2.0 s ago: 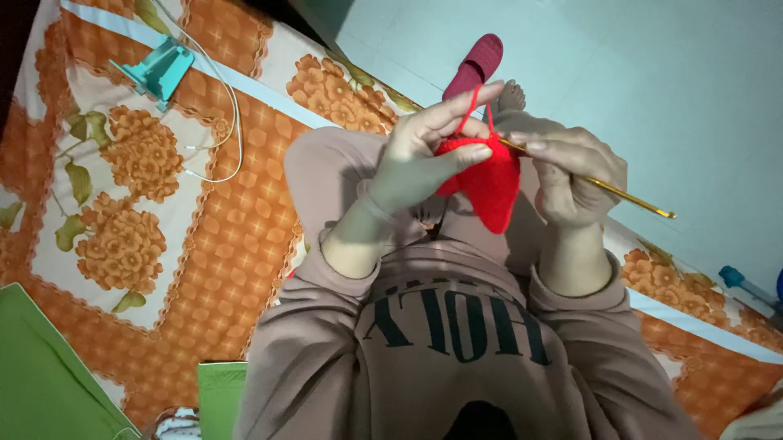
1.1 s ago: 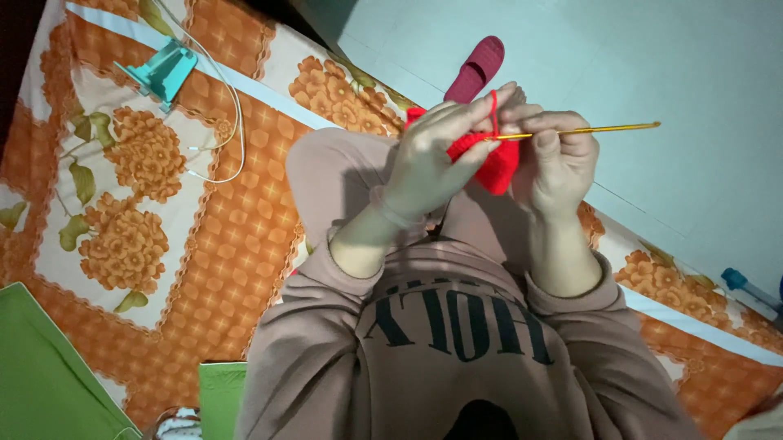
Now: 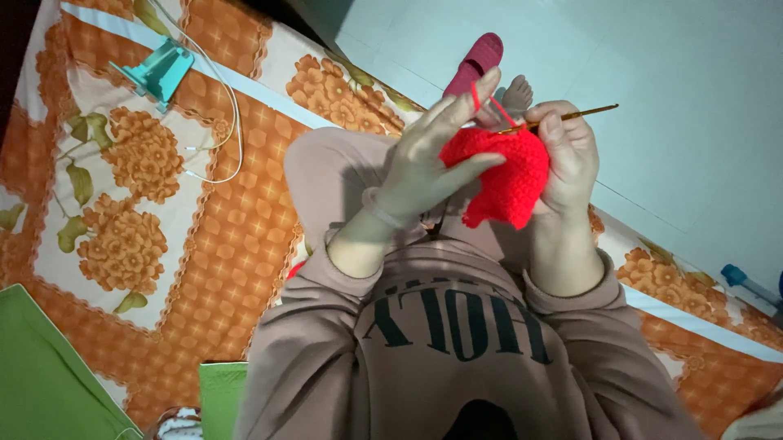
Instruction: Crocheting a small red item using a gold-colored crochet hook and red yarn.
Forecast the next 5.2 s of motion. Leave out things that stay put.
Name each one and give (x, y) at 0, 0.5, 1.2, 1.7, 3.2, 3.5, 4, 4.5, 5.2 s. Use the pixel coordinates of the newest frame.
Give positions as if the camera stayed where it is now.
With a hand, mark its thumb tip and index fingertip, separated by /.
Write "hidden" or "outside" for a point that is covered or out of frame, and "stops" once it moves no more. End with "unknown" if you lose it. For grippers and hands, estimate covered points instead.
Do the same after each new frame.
gold crochet hook: (557, 120) (581, 113) (604, 124) (573, 166) (566, 143) (560, 119) (563, 139) (588, 153) (586, 117)
red crocheted piece with yarn: (504, 175) (501, 175) (498, 171) (494, 166) (500, 171) (504, 162) (493, 174) (481, 177) (472, 184)
left hand: (504, 157)/(490, 80) (484, 138)/(478, 69) (478, 137)/(473, 74) (478, 131)/(487, 93) (489, 137)/(469, 87) (513, 144)/(519, 134) (494, 139)/(472, 58) (486, 140)/(487, 77) (490, 159)/(510, 107)
right hand: (549, 118)/(533, 121) (559, 115)/(540, 121) (556, 123)/(543, 123) (522, 142)/(510, 136) (547, 140)/(533, 133) (544, 115)/(529, 107) (541, 135)/(524, 127) (546, 144)/(536, 128) (557, 121)/(548, 125)

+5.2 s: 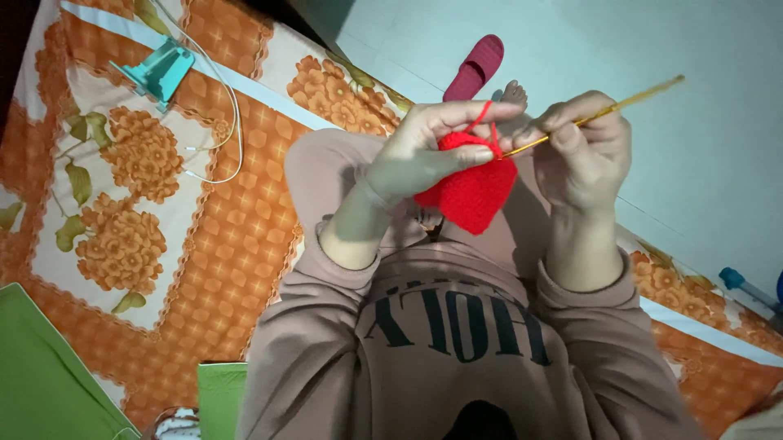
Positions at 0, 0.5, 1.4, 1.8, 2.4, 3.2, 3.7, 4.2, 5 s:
gold crochet hook: (590, 119) (544, 125) (563, 164) (562, 154) (519, 126) (581, 118) (594, 113) (646, 94) (643, 113)
red crocheted piece with yarn: (475, 186) (485, 175) (492, 192) (491, 187) (488, 172) (490, 171) (512, 172) (556, 164) (535, 152)
left hand: (492, 160)/(513, 108) (511, 148)/(511, 87) (512, 158)/(521, 73) (508, 135)/(515, 59) (468, 111)/(472, 35) (484, 112)/(497, 24) (426, 122)/(462, 125) (437, 151)/(493, 103) (528, 98)/(542, 70)
right hand: (560, 123)/(551, 126) (529, 120)/(519, 117) (531, 159)/(518, 146) (510, 154)/(509, 121) (532, 176)/(553, 174) (507, 111)/(504, 96) (534, 116)/(541, 109) (584, 107)/(591, 96) (585, 88)/(593, 83)

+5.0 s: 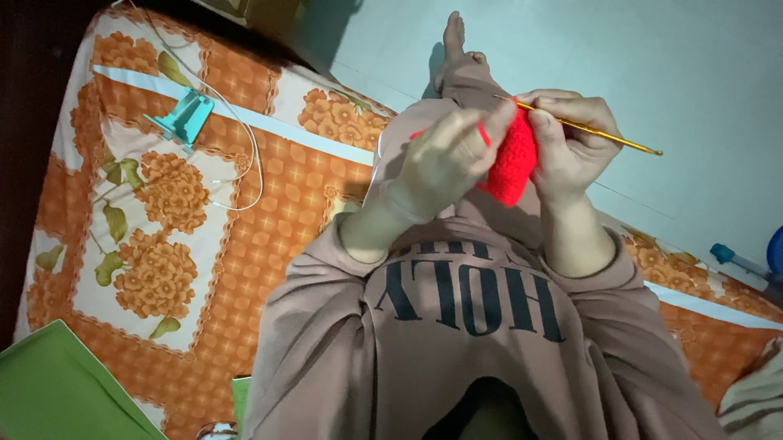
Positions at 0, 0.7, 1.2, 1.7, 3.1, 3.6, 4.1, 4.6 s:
gold crochet hook: (580, 126) (570, 117) (559, 111) (575, 110) (568, 107) (591, 115) (580, 147) (573, 163)
red crocheted piece with yarn: (509, 159) (492, 160) (502, 176) (501, 178) (509, 178) (503, 176) (498, 172) (499, 160)
left hand: (500, 119)/(506, 100) (489, 112)/(504, 82) (484, 139)/(476, 51) (481, 142)/(472, 57) (481, 138)/(484, 62) (482, 136)/(479, 63) (481, 126)/(490, 75) (491, 132)/(463, 66)
right hand: (538, 111)/(543, 107) (524, 122)/(515, 116) (535, 117)/(529, 118) (540, 119)/(535, 121) (544, 116)/(537, 119) (544, 120)/(545, 121) (521, 134)/(524, 133) (540, 138)/(541, 130)

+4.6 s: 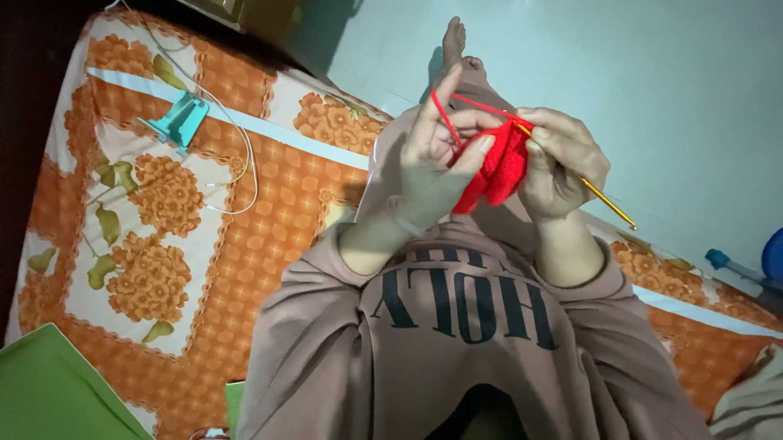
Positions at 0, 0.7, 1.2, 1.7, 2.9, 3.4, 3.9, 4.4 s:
gold crochet hook: (569, 169) (563, 162) (559, 157) (559, 156) (543, 140) (540, 161) (551, 146) (546, 158)
red crocheted piece with yarn: (495, 165) (494, 157) (494, 158) (497, 158) (482, 160) (487, 169) (496, 158) (475, 172)
left hand: (487, 137)/(459, 71) (480, 134)/(459, 81) (475, 127)/(458, 74) (484, 137)/(461, 84) (474, 132)/(447, 55) (477, 140)/(454, 63) (490, 145)/(456, 78) (465, 137)/(452, 49)
right hand: (536, 144)/(537, 136) (519, 135)/(539, 135) (524, 135)/(537, 134) (526, 132)/(539, 130) (528, 140)/(532, 135) (520, 148)/(520, 140) (537, 132)/(535, 119) (523, 154)/(515, 147)

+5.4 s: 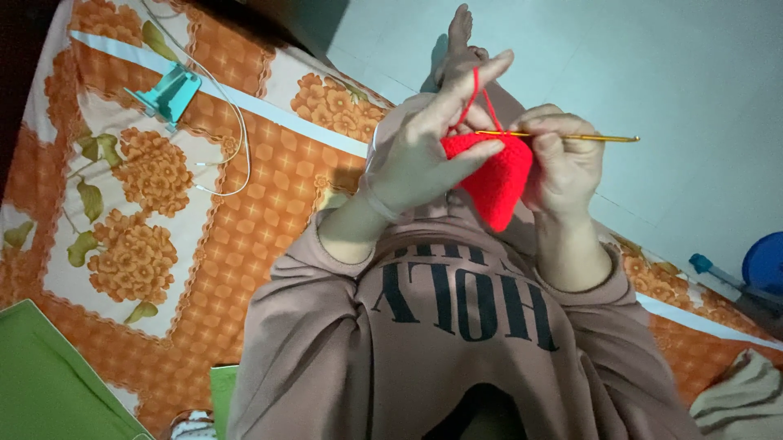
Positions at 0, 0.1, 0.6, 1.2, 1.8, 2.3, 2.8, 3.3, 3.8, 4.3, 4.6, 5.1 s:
gold crochet hook: (555, 136) (558, 141) (552, 169) (559, 125) (588, 162) (602, 171) (603, 144) (569, 139) (578, 128) (588, 127) (592, 122) (606, 136)
red crocheted piece with yarn: (494, 175) (498, 178) (491, 176) (500, 180) (490, 173) (478, 183) (471, 182) (495, 175) (504, 174) stops
left hand: (500, 143)/(505, 59) (505, 141)/(510, 59) (506, 125)/(511, 79) (502, 129)/(497, 55) (502, 139)/(502, 59) (494, 150)/(518, 87) (496, 158)/(529, 104) (505, 146)/(525, 84) (498, 144)/(519, 85) (487, 135)/(511, 93) (485, 137)/(507, 88) (482, 130)/(508, 91)
right hand: (541, 134)/(529, 132) (543, 138)/(530, 133) (522, 136)/(525, 141) (553, 119)/(550, 105) (555, 150)/(552, 145) (566, 156)/(551, 151) (569, 143)/(553, 144) (545, 143)/(532, 135) (546, 130)/(550, 126) (544, 133)/(552, 134) (549, 129)/(560, 128) (547, 131)/(559, 128)

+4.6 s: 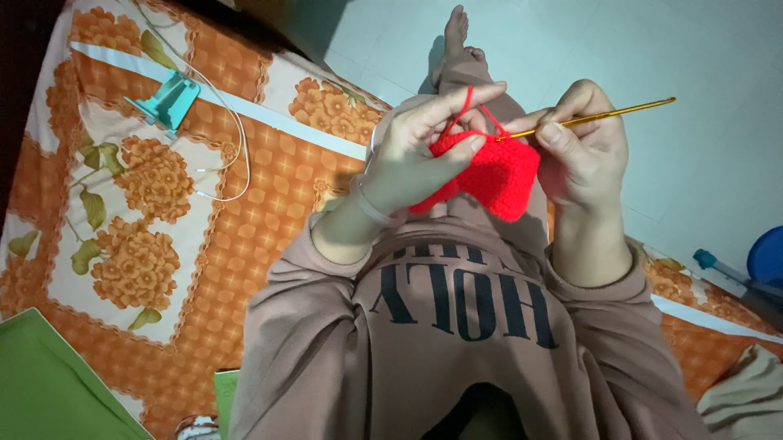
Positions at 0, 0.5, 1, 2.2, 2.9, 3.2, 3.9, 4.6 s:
gold crochet hook: (585, 119) (599, 132) (595, 127) (602, 126) (588, 152) (567, 162) (591, 152) (582, 143)
red crocheted piece with yarn: (493, 174) (493, 168) (495, 168) (505, 167) (499, 164) (497, 159) (494, 159) (508, 166)
left hand: (478, 136)/(499, 87) (475, 129)/(498, 90) (474, 134)/(502, 89) (476, 132)/(496, 85) (484, 132)/(497, 81) (498, 129)/(489, 78) (477, 121)/(495, 88) (499, 132)/(516, 94)
right hand: (542, 126)/(553, 125) (540, 129)/(552, 126) (543, 130)/(554, 123) (543, 126)/(558, 124) (525, 131)/(541, 131) (532, 130)/(529, 124) (551, 147)/(542, 140) (539, 136)/(540, 131)

